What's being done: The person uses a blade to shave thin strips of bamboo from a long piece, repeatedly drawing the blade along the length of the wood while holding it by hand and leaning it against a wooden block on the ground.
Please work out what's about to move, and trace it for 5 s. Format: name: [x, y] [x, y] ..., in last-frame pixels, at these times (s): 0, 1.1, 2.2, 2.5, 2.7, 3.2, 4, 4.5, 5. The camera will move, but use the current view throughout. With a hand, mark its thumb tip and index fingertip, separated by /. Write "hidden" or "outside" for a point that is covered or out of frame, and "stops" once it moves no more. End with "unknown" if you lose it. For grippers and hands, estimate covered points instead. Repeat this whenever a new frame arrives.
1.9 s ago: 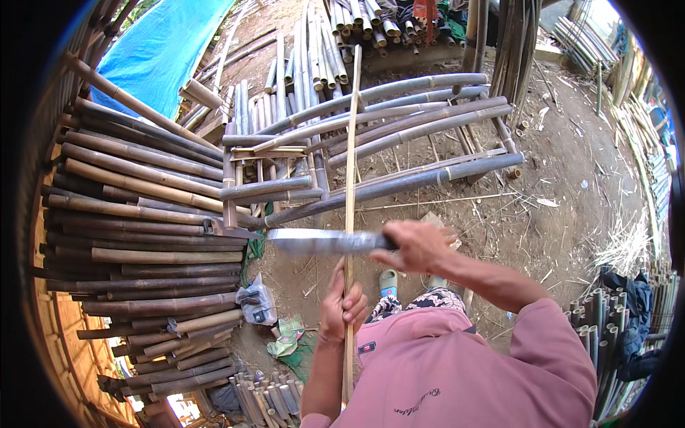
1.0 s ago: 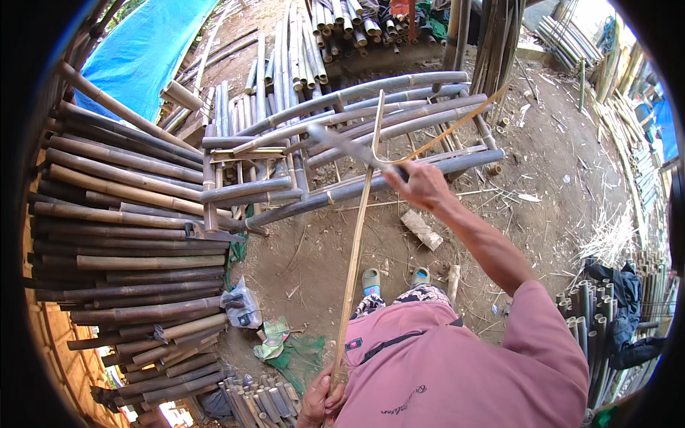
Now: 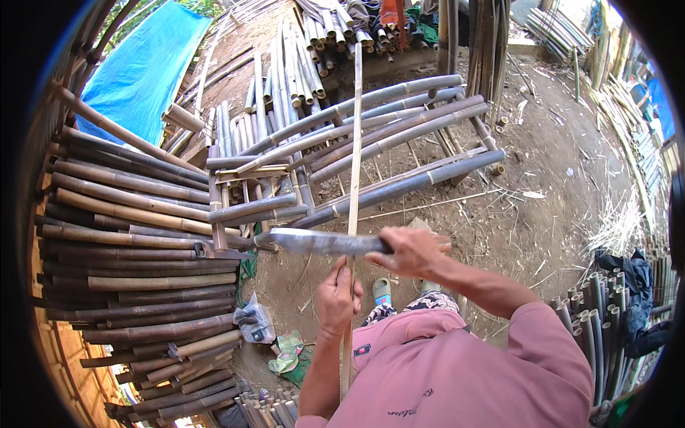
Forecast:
machete with wooden handle: [351, 244] [410, 127] [397, 203] [424, 164] [415, 136] [353, 247] [376, 187] [435, 125] [460, 112]
long flat bamboo strip: [353, 214] [393, 220] [324, 270] [391, 227] [390, 211] [345, 197] [382, 187] [399, 204] [411, 217]
left hand: [345, 271]/[351, 259] [349, 369]/[350, 351] [340, 247]/[339, 237] [390, 293]/[375, 270] [366, 307]/[367, 296] [357, 280]/[363, 274] [369, 317]/[367, 304] [348, 370]/[350, 367] [327, 380]/[331, 379]
right hand: [370, 255]/[387, 241] [416, 151]/[428, 152] [383, 212]/[385, 223] [408, 172]/[408, 185] [404, 145]/[407, 159] [371, 257]/[386, 238] [389, 218]/[407, 204] [436, 140]/[456, 141] [467, 123]/[478, 117]

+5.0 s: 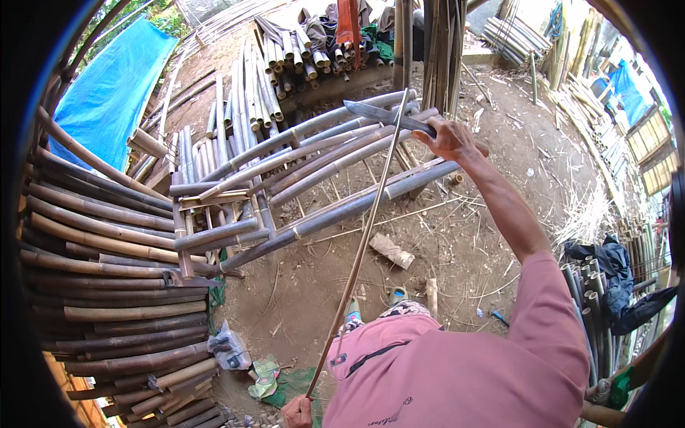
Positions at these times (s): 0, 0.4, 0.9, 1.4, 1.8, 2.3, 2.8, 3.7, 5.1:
machete with wooden handle: [407, 122] [428, 100] [358, 206] [369, 194] [385, 172] [434, 112] [451, 98] [359, 206] [346, 219]
long flat bamboo strip: [367, 230] [325, 244] [352, 209] [363, 216] [369, 217] [388, 207] [353, 208] [364, 215] [359, 196]
left hand: [303, 396]/[307, 395] [301, 359]/[302, 348] [338, 270]/[341, 253] [342, 302]/[344, 285] [338, 329]/[345, 313] [299, 375]/[304, 390] [313, 320]/[324, 306] [340, 288]/[356, 273] [344, 252]/[355, 244]
right hand: [414, 133]/[426, 125] [438, 118]/[444, 121] [364, 229]/[382, 221] [372, 231]/[385, 217] [399, 182]/[414, 179] [450, 127]/[456, 127] [460, 120]/[459, 126] [379, 212]/[394, 199] [364, 229]/[381, 214]

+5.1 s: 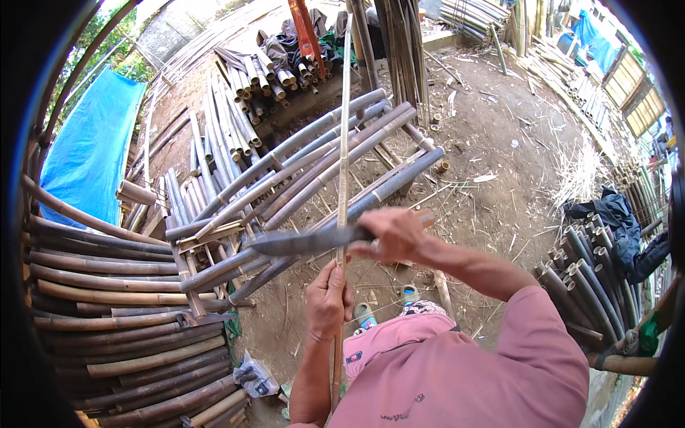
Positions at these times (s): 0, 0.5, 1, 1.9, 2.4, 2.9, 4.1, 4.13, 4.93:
machete with wooden handle: [335, 238] [377, 163] [415, 133] [412, 142] [417, 157] [420, 174] [469, 138] [460, 147] [380, 171]
long flat bamboo strip: [342, 214] [370, 216] [389, 214] [400, 231] [399, 231] [381, 239] [322, 263] [282, 259] [309, 205]
left hand: [338, 271]/[348, 261] [355, 327]/[363, 316] [357, 374]/[363, 365] [378, 323]/[378, 306] [377, 342]/[378, 327] [371, 332]/[371, 321] [262, 337]/[266, 331] [250, 325]/[253, 317] [217, 236]/[224, 232]
right hand: [354, 244]/[369, 226] [389, 174]/[403, 169] [396, 147]/[395, 159] [419, 167]/[427, 170] [429, 174]/[440, 174] [435, 185]/[441, 187] [433, 156]/[439, 157] [429, 160]/[434, 161] [372, 174]/[374, 178]

